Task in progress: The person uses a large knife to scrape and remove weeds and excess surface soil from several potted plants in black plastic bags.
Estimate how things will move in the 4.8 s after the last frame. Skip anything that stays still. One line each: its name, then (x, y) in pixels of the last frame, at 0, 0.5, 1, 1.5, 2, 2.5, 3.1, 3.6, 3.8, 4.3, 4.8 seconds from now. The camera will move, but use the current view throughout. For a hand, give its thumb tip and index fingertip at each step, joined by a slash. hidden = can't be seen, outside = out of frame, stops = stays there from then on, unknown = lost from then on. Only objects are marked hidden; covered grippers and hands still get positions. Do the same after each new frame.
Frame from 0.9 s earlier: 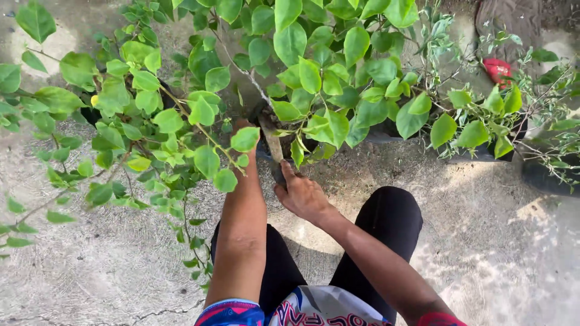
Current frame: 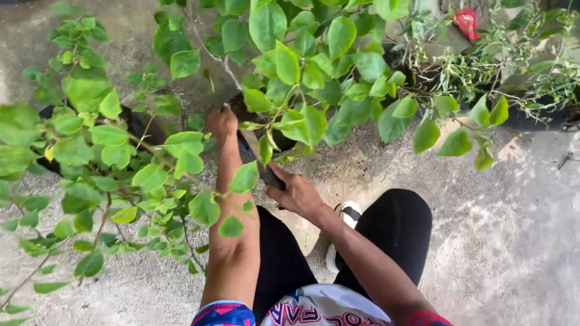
large knife with dark handle: (259, 158) (261, 157) (250, 148) (281, 153) (275, 159) (264, 155) (305, 166) (290, 144) (313, 167) (287, 155) (299, 153)
broad-leaved plant in black plastic bag: (263, 122) (254, 119) (241, 104) (248, 103) (251, 104) (256, 106) (252, 101) (252, 105) (251, 108) (250, 107) (248, 102)
left hand: (226, 104)/(223, 108) (228, 122)/(237, 119) (211, 122)/(226, 112) (212, 114)/(207, 117) (219, 124)/(211, 118) (225, 126)/(215, 121) (246, 112)/(235, 100) (251, 118)/(234, 102) (247, 111)/(229, 98) (251, 114)/(232, 100) (257, 123)/(241, 104)
right hand: (268, 195)/(272, 167) (276, 199)/(275, 153) (273, 193)/(264, 147) (310, 191)/(298, 149) (280, 184)/(277, 144) (289, 194)/(280, 154) (318, 180)/(313, 170) (296, 172)/(297, 139) (323, 190)/(320, 168) (295, 180)/(299, 146) (311, 151)/(303, 154)

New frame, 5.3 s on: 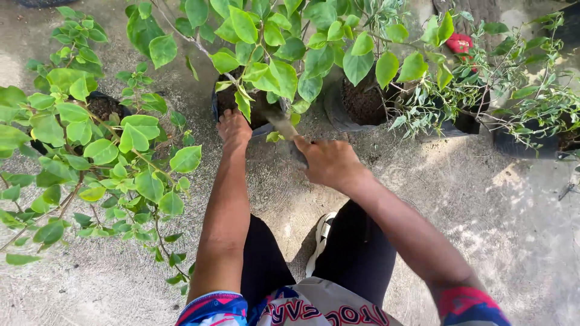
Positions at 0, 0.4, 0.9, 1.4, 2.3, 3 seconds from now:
large knife with dark handle: (290, 135) (283, 139) (276, 149) (282, 149) (259, 142) (289, 135)
left hand: (244, 127)/(238, 112) (242, 134)/(236, 125) (237, 124)/(236, 123) (222, 126)/(219, 115) (223, 130)/(220, 127) (254, 131)/(257, 136)
right hand: (309, 166)/(297, 134) (299, 162)/(291, 137) (304, 173)/(287, 155) (314, 170)/(289, 142) (286, 164)/(265, 143) (317, 148)/(289, 128)

